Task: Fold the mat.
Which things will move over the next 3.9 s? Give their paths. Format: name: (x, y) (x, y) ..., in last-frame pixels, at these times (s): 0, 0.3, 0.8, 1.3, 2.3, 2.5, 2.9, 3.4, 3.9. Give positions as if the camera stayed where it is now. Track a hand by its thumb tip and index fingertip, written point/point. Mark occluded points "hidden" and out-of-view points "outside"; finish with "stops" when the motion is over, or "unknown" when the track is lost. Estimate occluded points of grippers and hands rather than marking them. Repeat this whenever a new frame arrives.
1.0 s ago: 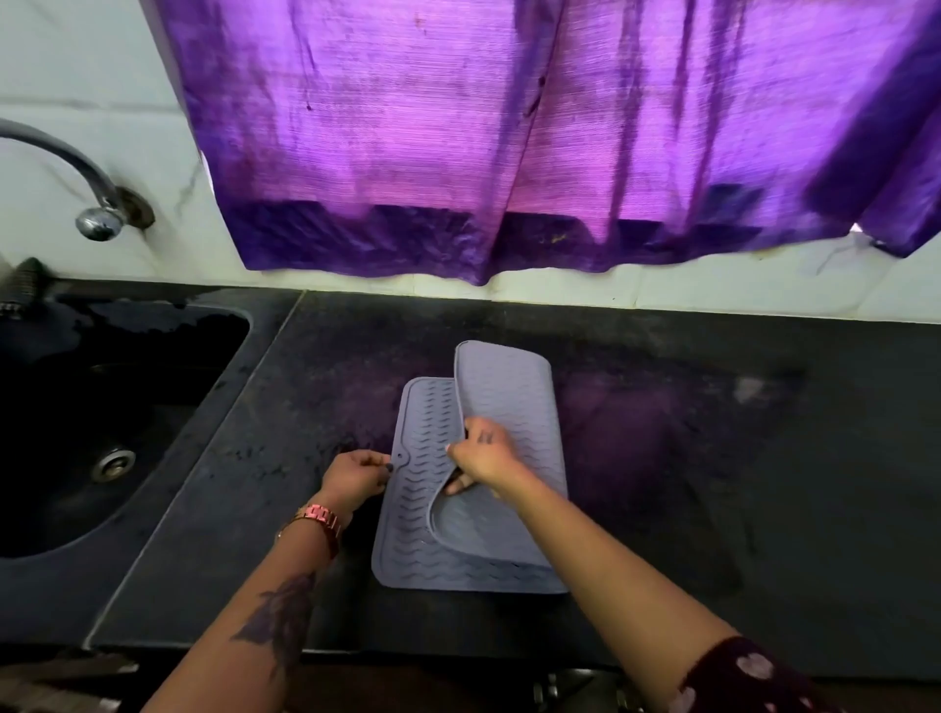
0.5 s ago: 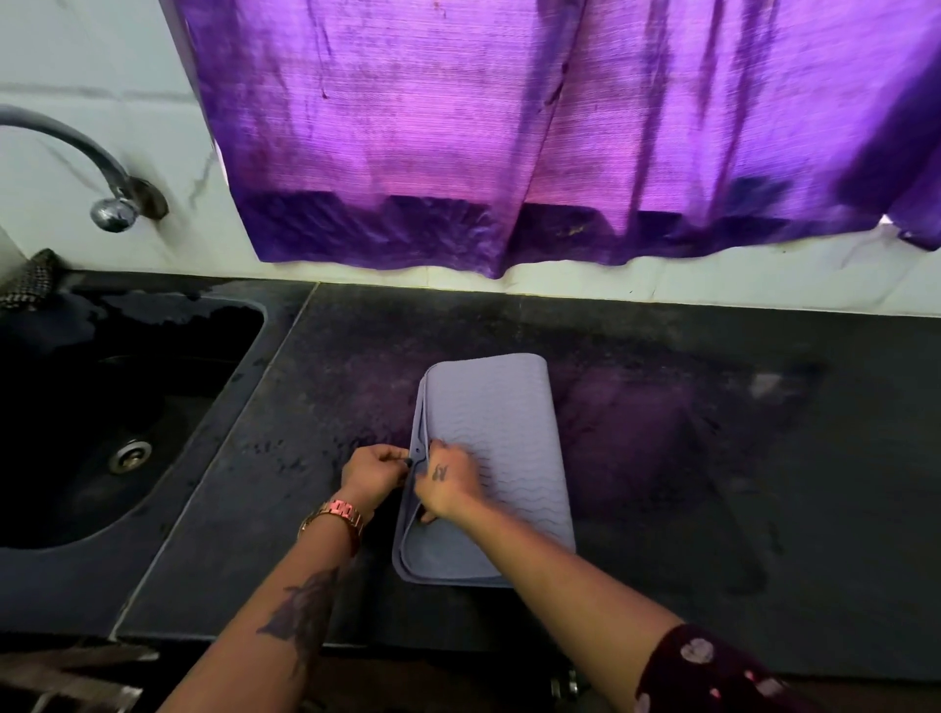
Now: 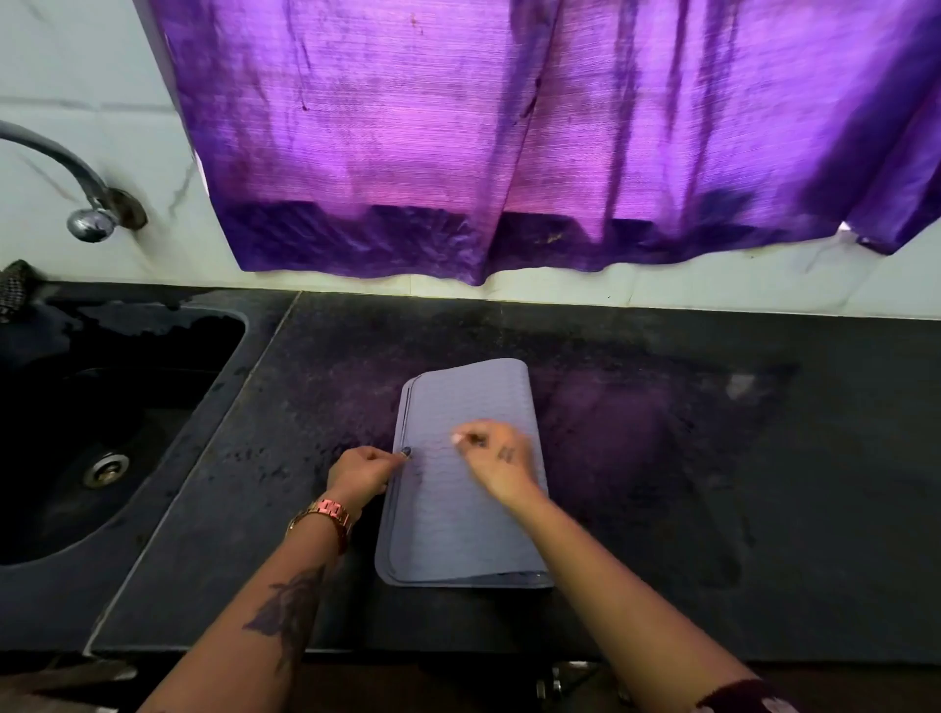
gray silicone drying mat: (465, 476) (468, 474) (470, 467) (442, 447) (346, 484) (346, 483) (345, 483) (330, 479) (339, 469)
left hand: (407, 455)/(397, 466) (416, 448)/(398, 456) (411, 443)/(414, 423) (371, 473)/(362, 443) (318, 528)/(286, 543) (268, 509)/(251, 550) (234, 464)/(202, 436) (213, 432)/(242, 416) (228, 423)/(242, 399)
right hand: (455, 436)/(453, 438) (527, 448)/(546, 450) (527, 438)/(516, 435) (479, 397)/(466, 387) (357, 401)/(342, 393) (370, 410)/(372, 395) (434, 430)/(463, 407) (444, 435)/(438, 422) (454, 422)/(437, 395)

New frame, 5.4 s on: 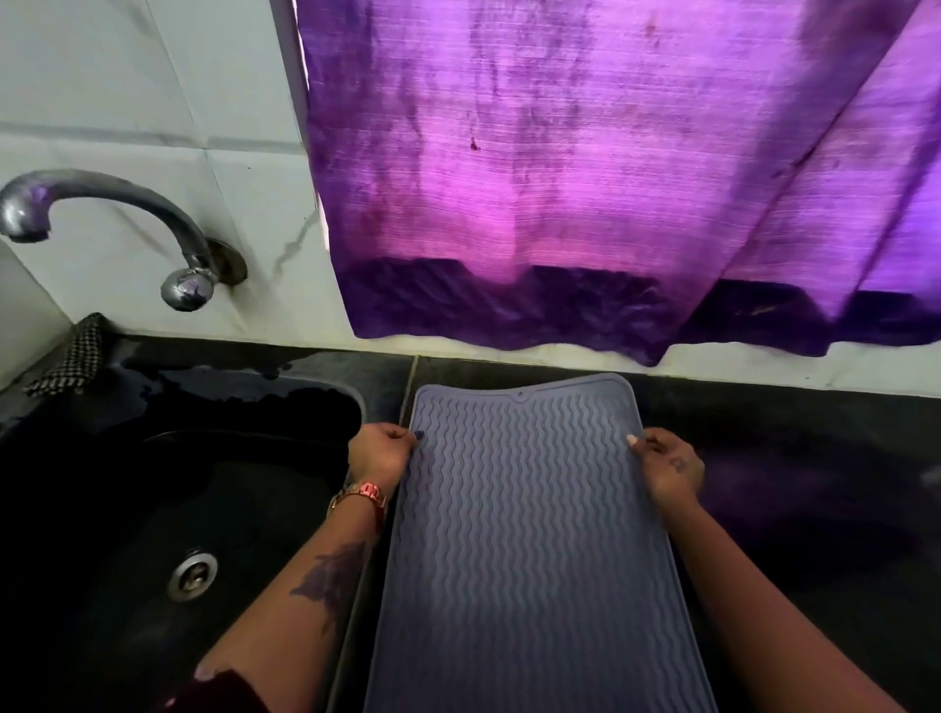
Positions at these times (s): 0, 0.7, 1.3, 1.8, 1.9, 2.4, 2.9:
gray silicone drying mat: (532, 556) (526, 563) (536, 582) (536, 588) (538, 591) (527, 599) (524, 601)
left hand: (419, 431)/(412, 436) (415, 437)/(408, 452) (423, 579)/(402, 540) (400, 648)/(398, 596) (398, 642)/(395, 594) (377, 657)/(372, 618) (386, 602)/(378, 596)
right hand: (631, 432)/(631, 438) (611, 442)/(618, 448) (633, 595)/(664, 557) (662, 644)/(668, 584) (664, 636)/(669, 578) (655, 669)/(662, 610) (649, 650)/(657, 641)

